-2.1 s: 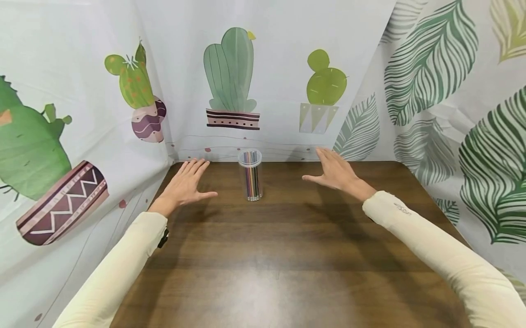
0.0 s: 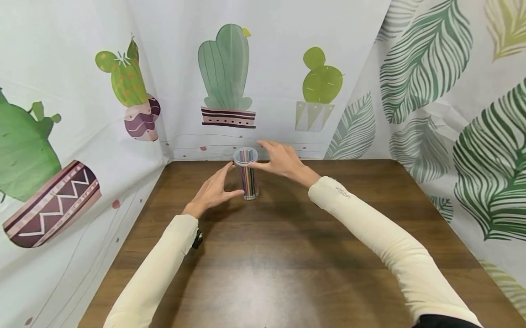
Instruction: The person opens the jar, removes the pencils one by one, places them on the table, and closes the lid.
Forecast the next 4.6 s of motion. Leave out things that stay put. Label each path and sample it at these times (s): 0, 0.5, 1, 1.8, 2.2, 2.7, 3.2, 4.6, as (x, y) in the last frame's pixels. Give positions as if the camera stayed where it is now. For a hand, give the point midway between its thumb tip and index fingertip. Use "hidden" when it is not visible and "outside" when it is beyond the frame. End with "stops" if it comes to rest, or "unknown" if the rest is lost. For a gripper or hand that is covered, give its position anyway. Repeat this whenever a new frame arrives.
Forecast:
right hand: (253, 152) (246, 153) (243, 155) (242, 154) (243, 155) (245, 156) (244, 156) (241, 154)

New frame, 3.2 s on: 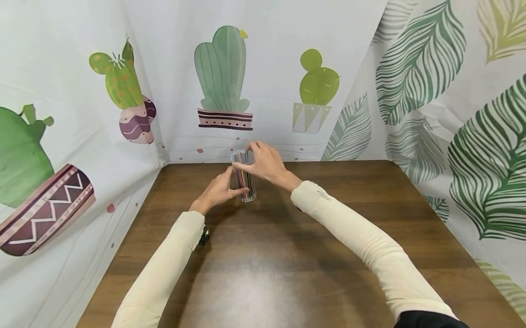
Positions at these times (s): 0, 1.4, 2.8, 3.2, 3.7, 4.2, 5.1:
clear round plastic lid: (242, 158) (242, 158) (259, 152) (265, 153) (267, 169) (266, 182) (266, 192)
right hand: (241, 157) (238, 156) (257, 150) (262, 152) (266, 169) (265, 182) (265, 192)

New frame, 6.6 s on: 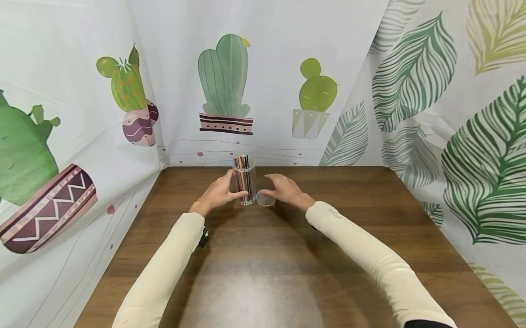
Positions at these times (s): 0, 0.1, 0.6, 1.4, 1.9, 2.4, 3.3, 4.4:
right hand: (264, 183) (263, 180) (263, 161) (253, 151) (245, 156) (237, 160) (239, 161) (241, 142)

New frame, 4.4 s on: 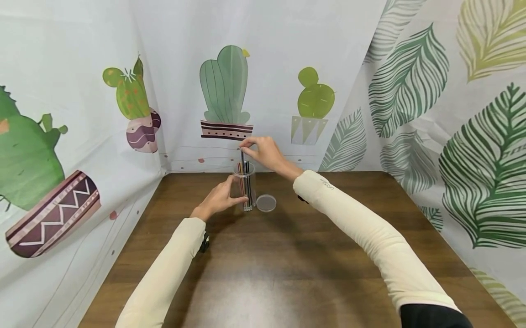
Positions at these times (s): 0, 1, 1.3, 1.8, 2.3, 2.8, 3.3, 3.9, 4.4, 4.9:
purple-blue colored pencil: (244, 173) (249, 150) (252, 144) (257, 134) (265, 148) (272, 170) (274, 184) (277, 194) (278, 202) (277, 211)
right hand: (241, 147) (247, 120) (251, 115) (259, 103) (266, 117) (272, 141) (274, 156) (276, 167) (278, 176) (277, 186)

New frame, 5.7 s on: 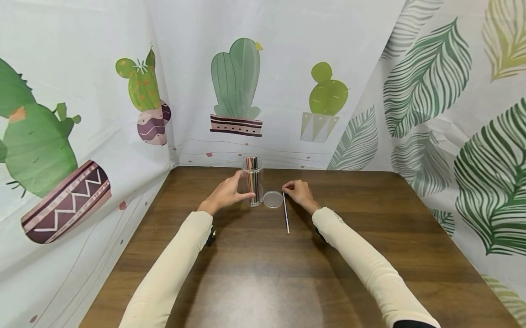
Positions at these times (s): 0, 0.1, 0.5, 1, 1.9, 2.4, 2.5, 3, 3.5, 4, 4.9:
right hand: (284, 189) (284, 189) (284, 189) (286, 183) (282, 164) (272, 157) (270, 155) (261, 154) (256, 157) (256, 158) (253, 161)

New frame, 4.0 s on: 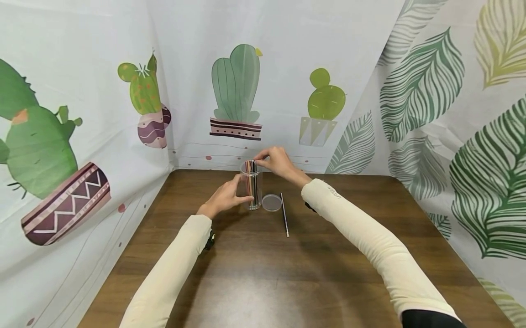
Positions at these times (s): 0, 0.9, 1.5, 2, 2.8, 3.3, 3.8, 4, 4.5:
black colored pencil: hidden (255, 183) (256, 179) (257, 169) (261, 149) (265, 139) (273, 142) (277, 148) (286, 170)
right hand: (255, 161) (252, 164) (254, 157) (256, 145) (263, 118) (269, 106) (275, 110) (278, 117) (286, 139)

